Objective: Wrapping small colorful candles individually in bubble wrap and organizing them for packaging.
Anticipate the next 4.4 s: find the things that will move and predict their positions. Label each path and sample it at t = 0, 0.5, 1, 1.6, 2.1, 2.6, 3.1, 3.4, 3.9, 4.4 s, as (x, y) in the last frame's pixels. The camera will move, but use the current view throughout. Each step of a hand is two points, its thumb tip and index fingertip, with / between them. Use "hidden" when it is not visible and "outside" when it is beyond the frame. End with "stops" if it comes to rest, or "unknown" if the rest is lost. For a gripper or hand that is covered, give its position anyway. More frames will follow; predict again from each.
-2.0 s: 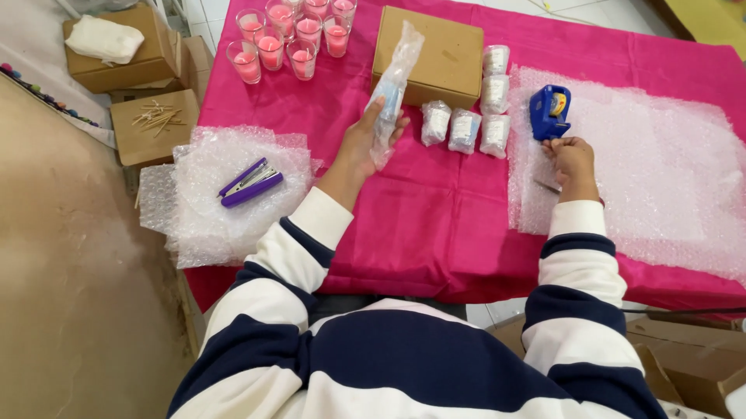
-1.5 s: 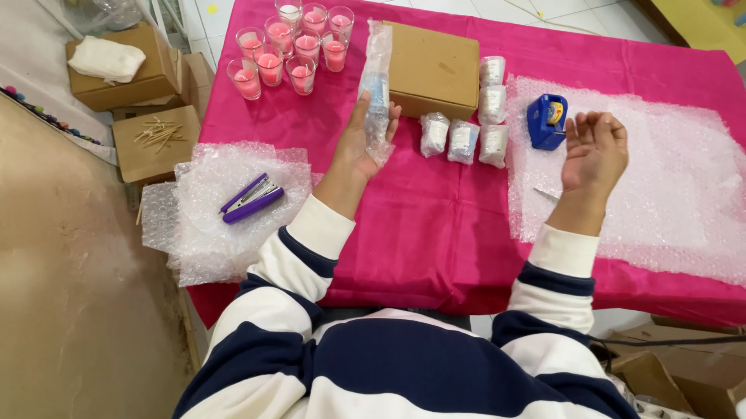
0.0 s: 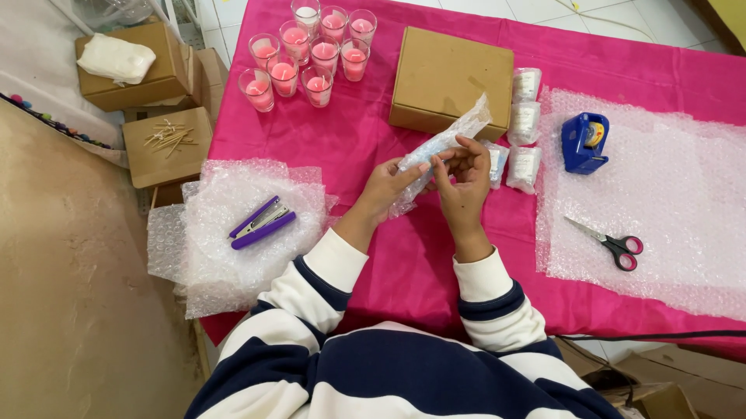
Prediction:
left hand: (428, 166)/(424, 163) (425, 163)/(419, 155) (427, 168)/(414, 147) (430, 171)/(416, 144) (428, 170)/(413, 142) (427, 165)/(421, 153) (418, 155)/(428, 171) (369, 133)/(426, 158) (412, 157)/(415, 141) (414, 169)/(411, 138)
right hand: (434, 158)/(462, 137) (456, 155)/(474, 134) (444, 160)/(477, 130) (437, 162)/(473, 129) (435, 162)/(483, 130) (439, 160)/(482, 136) (440, 170)/(441, 147) (440, 170)/(455, 151) (432, 163)/(437, 157) (437, 165)/(451, 137)

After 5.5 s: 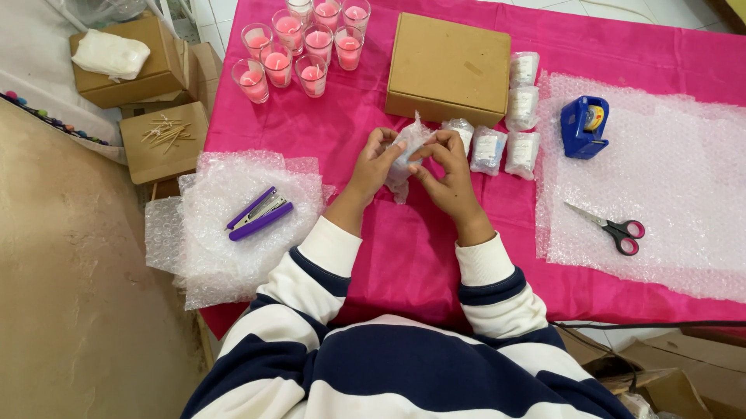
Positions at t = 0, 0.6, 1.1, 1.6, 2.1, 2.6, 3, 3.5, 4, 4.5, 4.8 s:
blue candle in bubble wrap: (408, 151) (420, 171) (408, 148) (408, 154) (399, 152) (410, 154) (411, 156) stops
left hand: (401, 146)/(397, 136) (431, 181)/(420, 157) (411, 150)/(404, 131) (402, 141)/(409, 127) (399, 151)/(395, 133) (406, 157)/(401, 138) (408, 157)/(404, 139) (418, 157)/(415, 142) (418, 152)/(413, 141) (419, 149)/(419, 128) (416, 145)/(415, 130)
right hand: (408, 162)/(413, 156) (457, 140)/(470, 142) (463, 137)/(466, 136) (428, 147)/(439, 137) (410, 157)/(420, 149) (411, 156)/(428, 151) (415, 154)/(436, 135) (429, 149)/(426, 147) (425, 149)/(430, 138) (423, 151)/(427, 142) (424, 151)/(423, 141)

